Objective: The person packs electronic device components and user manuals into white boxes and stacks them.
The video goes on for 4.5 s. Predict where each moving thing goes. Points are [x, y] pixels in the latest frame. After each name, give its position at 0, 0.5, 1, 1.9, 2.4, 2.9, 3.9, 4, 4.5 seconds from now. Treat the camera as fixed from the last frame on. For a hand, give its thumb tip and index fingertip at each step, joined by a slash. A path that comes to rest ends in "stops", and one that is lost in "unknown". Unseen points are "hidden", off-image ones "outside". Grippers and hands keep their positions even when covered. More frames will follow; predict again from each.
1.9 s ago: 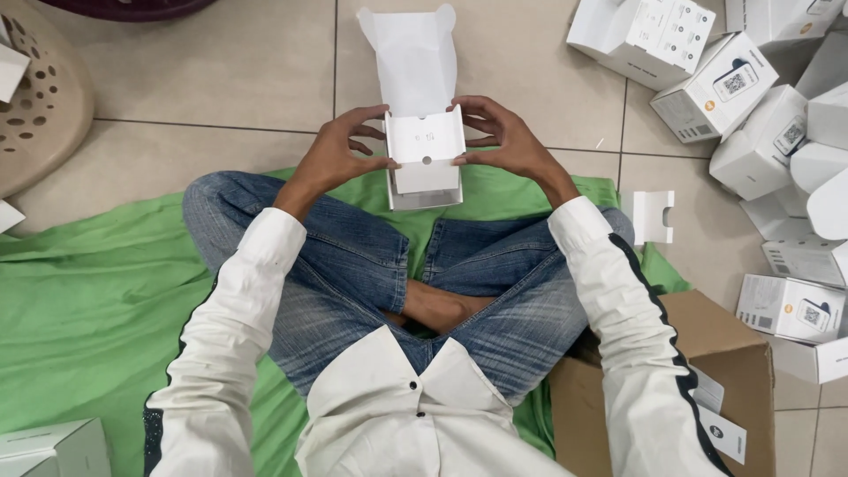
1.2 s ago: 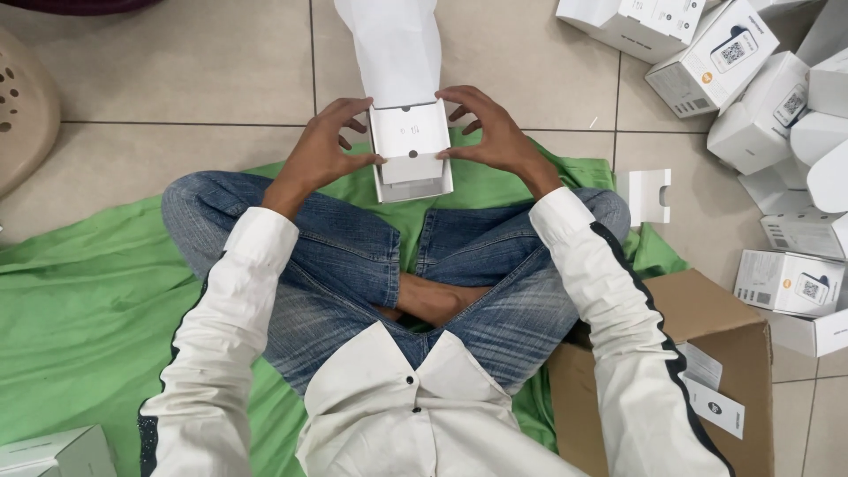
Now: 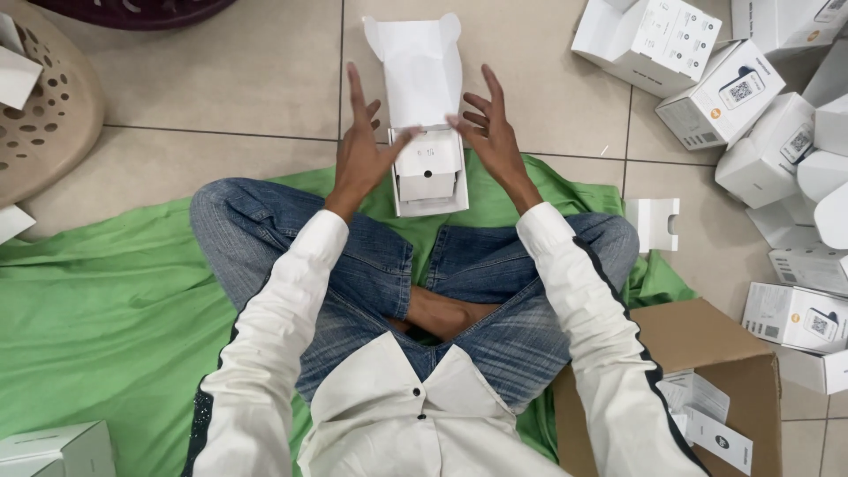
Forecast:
white Jio product box: [429, 170] [434, 145] [439, 143] [430, 164] [426, 167] [427, 171] [421, 170] [392, 174] [23, 420]
left hand: [428, 140]/[360, 68] [416, 133]/[387, 63] [409, 158]/[413, 90] [412, 164]/[392, 130] [412, 218]/[381, 184] [403, 218]/[391, 187] [397, 220]/[378, 144] [377, 228]/[334, 157] [155, 412]/[57, 418]
right hand: [438, 134]/[477, 69] [460, 128]/[486, 69] [453, 164]/[466, 101] [453, 162]/[470, 113] [450, 210]/[467, 173] [450, 222]/[463, 180] [419, 223]/[458, 141] [416, 204]/[453, 127] [115, 385]/[83, 312]

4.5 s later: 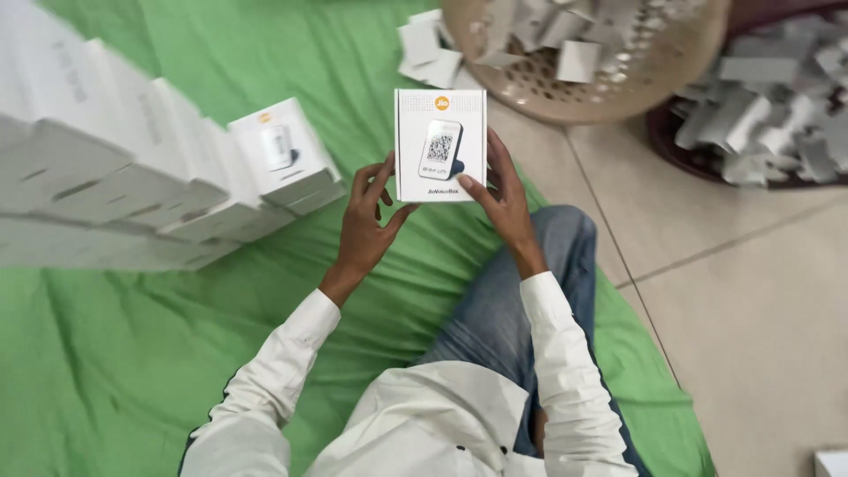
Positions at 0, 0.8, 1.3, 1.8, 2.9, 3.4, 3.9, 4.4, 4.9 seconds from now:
white Jio product box: [441, 146] [170, 151] hidden hidden hidden hidden hidden hidden hidden
white Jio product box: outside outside outside outside outside [593, 330] [583, 302] [625, 294] [568, 295]
left hand: [415, 214]/[391, 156] [274, 233]/[216, 205] [432, 182]/[430, 139] [706, 385]/[760, 379] outside [586, 288]/[591, 309] [568, 273]/[571, 268] [661, 234]/[665, 234] [573, 286]/[592, 267]
right hand: [461, 181]/[487, 129] [220, 176]/[235, 131] [551, 221]/[548, 201] outside outside [691, 354]/[704, 337] [642, 337]/[631, 323] [787, 369]/[776, 332] [609, 321]/[640, 313]

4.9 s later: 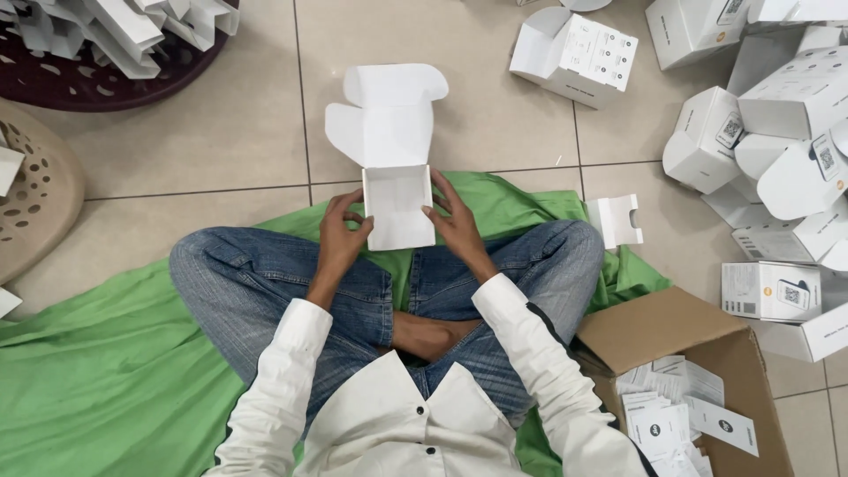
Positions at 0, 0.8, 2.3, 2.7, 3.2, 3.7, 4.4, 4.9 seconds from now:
white Jio product box: [399, 203] [381, 177] stops
Jio logo manual: hidden hidden hidden hidden hidden [653, 408] [673, 386] [668, 384]
QR code leaflet: hidden hidden hidden [666, 404] [668, 396] [723, 421] [746, 453] [706, 422]
left hand: [374, 221]/[366, 188] [635, 292]/[669, 272] [620, 410]/[617, 400] [639, 405]/[638, 398] [625, 398]/[621, 394] [661, 396]/[662, 391] [675, 375]/[674, 372] [679, 374]/[668, 369]
right hand: [422, 210]/[433, 169] [700, 378]/[713, 359] [692, 397]/[707, 391] [673, 416]/[688, 407] [671, 419]/[679, 386] [717, 452]/[726, 445] outside [730, 443]/[718, 422]

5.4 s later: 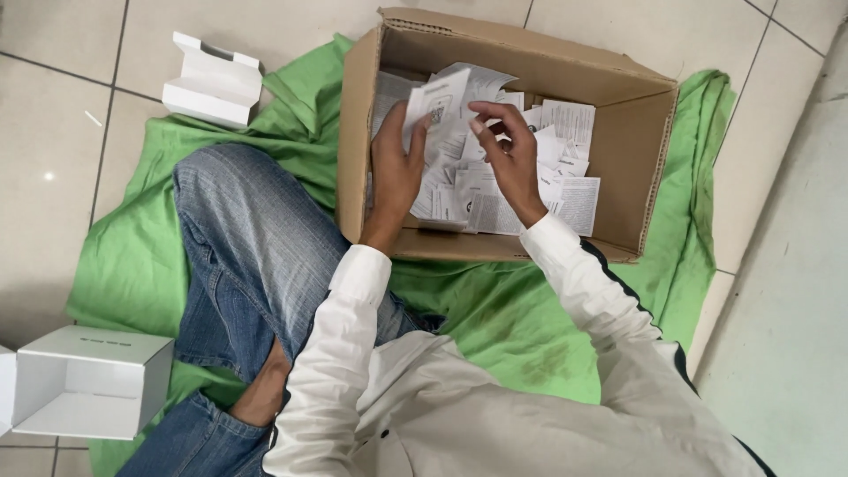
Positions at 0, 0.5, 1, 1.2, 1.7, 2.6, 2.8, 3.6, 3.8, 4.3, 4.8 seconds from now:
Jio logo manual: [421, 119] [434, 155] [433, 164] [435, 162] [441, 186] [445, 192] [439, 188] [287, 273] [222, 343] [129, 454] [94, 476]
QR code leaflet: [437, 106] [453, 124] [433, 134] [434, 132] [443, 150] [450, 155] [452, 147] [270, 182] [203, 244] [92, 389] [77, 419]
small white packet: hidden hidden [486, 148] [485, 138] [459, 138] [454, 141] [468, 134] hidden hidden hidden hidden
left hand: [431, 127]/[429, 110] [430, 127]/[430, 115] [433, 133]/[429, 125] [430, 137]/[431, 122] [448, 148]/[442, 134] [455, 159]/[453, 146] [451, 149]/[448, 141] [237, 244]/[212, 199] [155, 318]/[138, 288] outside/[22, 458] outside
right hand: [473, 124]/[471, 111] [420, 207]/[415, 191] [493, 157]/[499, 150] [493, 139]/[499, 136] [460, 139]/[455, 120] [469, 139]/[463, 137] [484, 133]/[482, 136] [267, 227]/[244, 166] [188, 271]/[161, 238] outside outside

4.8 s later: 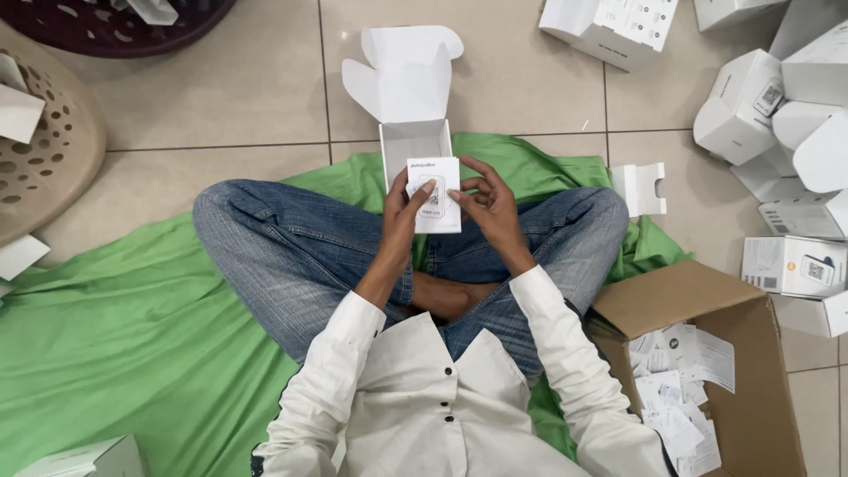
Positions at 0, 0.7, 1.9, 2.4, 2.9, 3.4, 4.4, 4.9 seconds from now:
QR code leaflet: [433, 193] [394, 154] [403, 115] stops
purple plastic basket: [119, 23] [119, 23] outside outside outside outside outside outside
bunch of white cardboard inserts: hidden hidden outside outside outside [221, 11] stops
white folded cardboard tray insert: hidden hidden hidden outside outside outside outside [403, 60]
left hand: [429, 185]/[420, 167] [382, 166]/[357, 135] unknown
right hand: [453, 195]/[462, 159] [431, 144]/[434, 121] outside outside outside outside [364, 15]/outside [429, 77]/[400, 58]

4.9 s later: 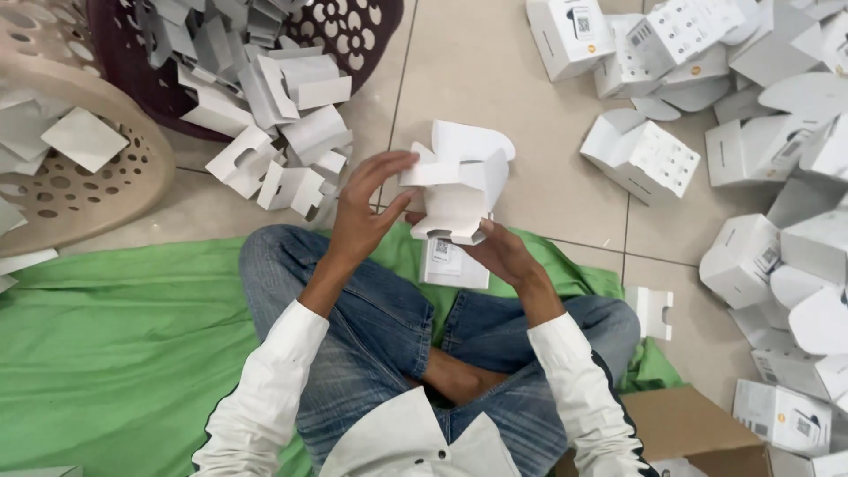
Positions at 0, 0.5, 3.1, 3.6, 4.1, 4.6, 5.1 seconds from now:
white folded cardboard tray insert: [450, 196] [444, 291] hidden hidden [344, 261] stops
beige plastic basket: [77, 152] [77, 152] [1, 176] outside [38, 146] stops
white folded cardboard cover inserts: hidden hidden outside outside outside [8, 412] outside
left hand: [416, 198]/[411, 155] [429, 277]/[431, 256] unknown
right hand: [481, 222]/[447, 193] [468, 285]/[467, 250] [61, 143]/outside [72, 157]/outside [65, 278]/outside [50, 344]/[3, 292] [69, 341]/[16, 300]

